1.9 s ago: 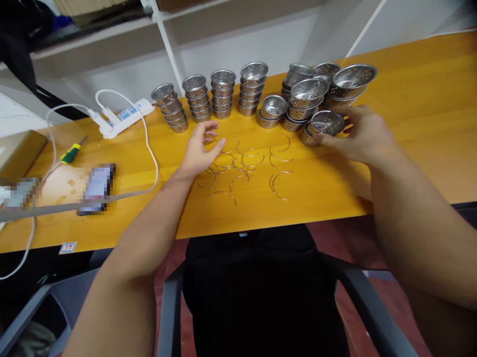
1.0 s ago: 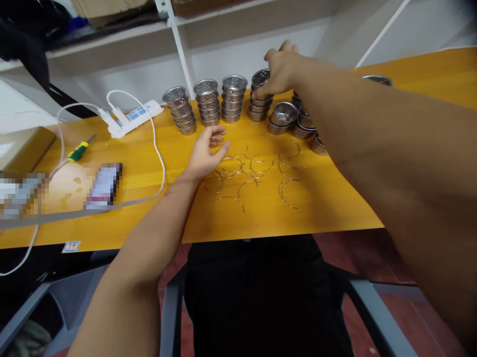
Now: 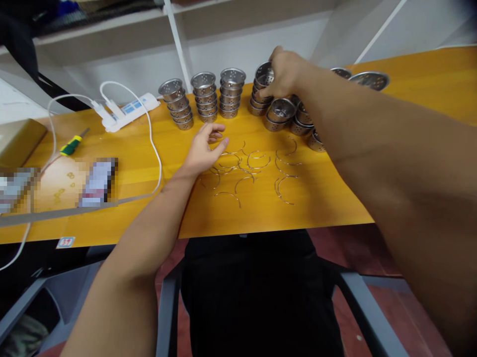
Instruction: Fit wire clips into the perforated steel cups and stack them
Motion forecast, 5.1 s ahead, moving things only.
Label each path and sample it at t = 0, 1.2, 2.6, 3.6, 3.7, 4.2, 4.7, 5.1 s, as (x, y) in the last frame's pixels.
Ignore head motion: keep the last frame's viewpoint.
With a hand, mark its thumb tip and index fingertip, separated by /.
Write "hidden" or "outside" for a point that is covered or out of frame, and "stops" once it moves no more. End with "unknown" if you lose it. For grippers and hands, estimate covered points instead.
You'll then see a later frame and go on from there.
perforated steel cup: (265, 74) (239, 115) (248, 121) (238, 130) (237, 130) (242, 133) (234, 144) (234, 144)
perforated steel cup: (261, 86) (232, 122) (235, 126) (225, 137) (224, 136) (210, 125) (211, 128) (212, 129)
nested perforated steel cups: (259, 98) (223, 133) hidden (165, 122) stops
perforated steel cup: (256, 110) (218, 142) hidden (171, 137) stops
left hand: (224, 141)/(224, 130) (239, 146)/(226, 126) unknown
right hand: (259, 100)/(274, 62) (215, 133)/(224, 114) (226, 136)/(235, 109) (218, 137)/(225, 118) (218, 138)/(225, 116) (235, 145)/(237, 117) (241, 141)/(240, 125) (249, 159)/(241, 139)

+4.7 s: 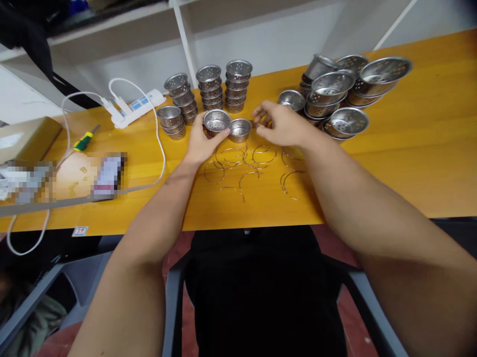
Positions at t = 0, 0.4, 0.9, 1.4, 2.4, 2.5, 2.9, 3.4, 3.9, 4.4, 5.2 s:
perforated steel cup: (216, 123) (217, 123) (216, 123) (215, 122) (210, 123) (211, 124) (221, 124) (227, 128) stops
curved wire clip: hidden hidden (253, 159) (246, 153) (244, 123) (241, 119) (237, 119) (238, 121) (233, 127) (229, 131) (228, 130)
left hand: (229, 133)/(214, 114) (230, 131)/(214, 115) (229, 134)/(213, 115) (225, 137)/(212, 111) (229, 135)/(208, 112) (231, 136)/(210, 113) (237, 143)/(221, 109) (241, 151)/(227, 116) (241, 152)/(231, 119) (240, 152)/(230, 119) (238, 149)/(230, 120)
right hand: (247, 136)/(245, 119) (255, 153)/(246, 134) (255, 158)/(250, 158) (252, 155)/(250, 152) (231, 117)/(240, 117) (229, 116)/(238, 118) (230, 121)/(233, 121) (234, 124)/(233, 122) (231, 122)/(233, 123) (222, 131)/(236, 128) (223, 135)/(238, 128)

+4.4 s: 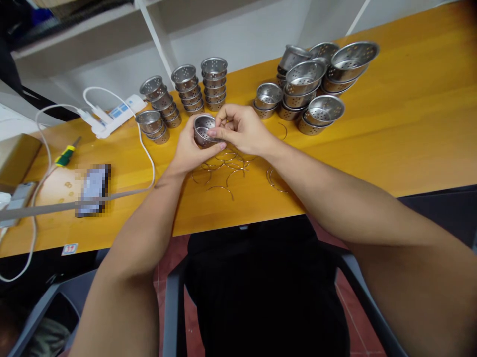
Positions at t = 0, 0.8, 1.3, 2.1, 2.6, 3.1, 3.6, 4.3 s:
perforated steel cup: (206, 130) (205, 129) (205, 125) (208, 125) (272, 51) (274, 70) (270, 79) (265, 88)
left hand: (223, 152)/(211, 119) (221, 149)/(210, 121) (221, 144)/(205, 113) (222, 144)/(205, 110) (220, 136)/(206, 112) (216, 141)/(208, 116) (218, 142)/(212, 120) (220, 141)/(213, 123)
right hand: (199, 133)/(216, 128) (201, 138)/(218, 128) (205, 136)/(214, 121) (200, 149)/(201, 119) (263, 77)/(267, 63) (254, 82)/(263, 83) unknown

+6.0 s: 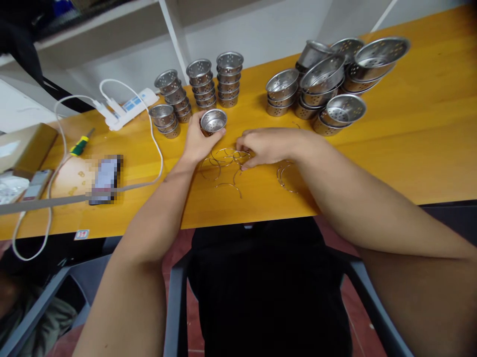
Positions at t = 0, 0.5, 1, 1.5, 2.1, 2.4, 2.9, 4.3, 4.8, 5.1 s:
perforated steel cup: (213, 122) (213, 122) (212, 119) (210, 121) (223, 131) (224, 131) (225, 132) (218, 122) (224, 131) (225, 134)
curved wire clip: (240, 156) (235, 152) (237, 140) (232, 122) (240, 118) (239, 120) (239, 120) (234, 112) (237, 122) (235, 124)
left hand: (229, 127)/(210, 113) (228, 130)/(209, 112) (226, 131)/(207, 108) (228, 132)/(208, 111) (238, 151)/(226, 113) (239, 150)/(228, 116) (239, 152)/(230, 120) (232, 134)/(216, 108) (235, 154)/(229, 123) (233, 158)/(228, 128)
right hand: (243, 168)/(242, 159) (242, 149)/(239, 153) (245, 137)/(239, 140) (229, 127)/(232, 123) (236, 125)/(233, 117) (236, 133)/(232, 131) (235, 129)/(232, 130) (226, 115)/(230, 122) (226, 127)/(237, 131) (226, 130)/(235, 134)

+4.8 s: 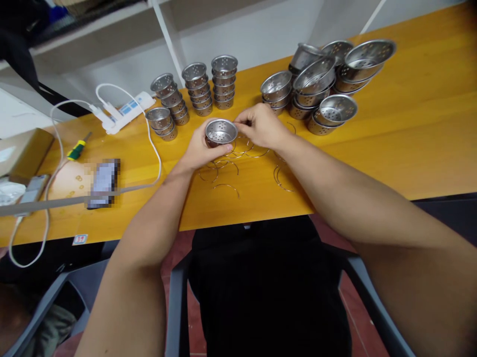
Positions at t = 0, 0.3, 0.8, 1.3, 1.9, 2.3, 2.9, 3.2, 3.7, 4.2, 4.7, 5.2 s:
perforated steel cup: (221, 133) (221, 136) (223, 136) (221, 135) (217, 129) (218, 131) (221, 133) (221, 133) (217, 133) (217, 133) (216, 133) (210, 127)
curved wire clip: (233, 124) (231, 126) (233, 127) (233, 127) (234, 111) (227, 119) (228, 121) (225, 126) (223, 130) (220, 132) (220, 132) hidden
left hand: (232, 155)/(225, 125) (230, 159)/(224, 130) (232, 158)/(226, 131) (230, 156)/(224, 133) (229, 149)/(218, 119) (229, 150)/(219, 120) (232, 152)/(222, 122) (239, 154)/(224, 122) (231, 152)/(222, 126) (235, 148)/(220, 128) (233, 148)/(221, 126) (230, 132)/(213, 115)
right hand: (223, 129)/(234, 133) (223, 131)/(232, 135) (226, 132)/(232, 136) (225, 131)/(230, 136) (226, 114)/(235, 116) (221, 124)/(226, 124) (221, 122)/(226, 124) (227, 128)/(221, 124) (219, 133)/(229, 128) (214, 139)/(228, 131) (214, 138)/(227, 132) (212, 132)/(217, 131)

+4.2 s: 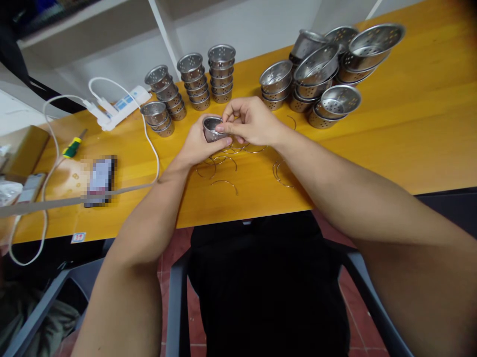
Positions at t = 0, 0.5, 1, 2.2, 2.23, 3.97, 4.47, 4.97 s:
perforated steel cup: (214, 128) (213, 128) (207, 122) (394, 45) (379, 62) (353, 90) stops
nested perforated steel cups: (155, 114) (155, 114) (155, 114) (155, 114) (155, 114) (166, 108) (195, 108) (199, 111)
curved wire clip: hidden hidden hidden hidden hidden hidden (222, 149) (230, 137)
left hand: (233, 144)/(217, 124) (231, 144)/(218, 122) (227, 127)/(210, 110) (226, 137)/(214, 109) (226, 137)/(214, 109) (180, 113)/(158, 102) (210, 116)/(186, 93) (216, 119)/(195, 95)
right hand: (210, 134)/(225, 126) (210, 133)/(225, 127) (208, 127)/(214, 126) (354, 78)/outside (348, 88)/(414, 9) (257, 165)/(248, 142) (231, 147)/(226, 151) (237, 143)/(237, 140)

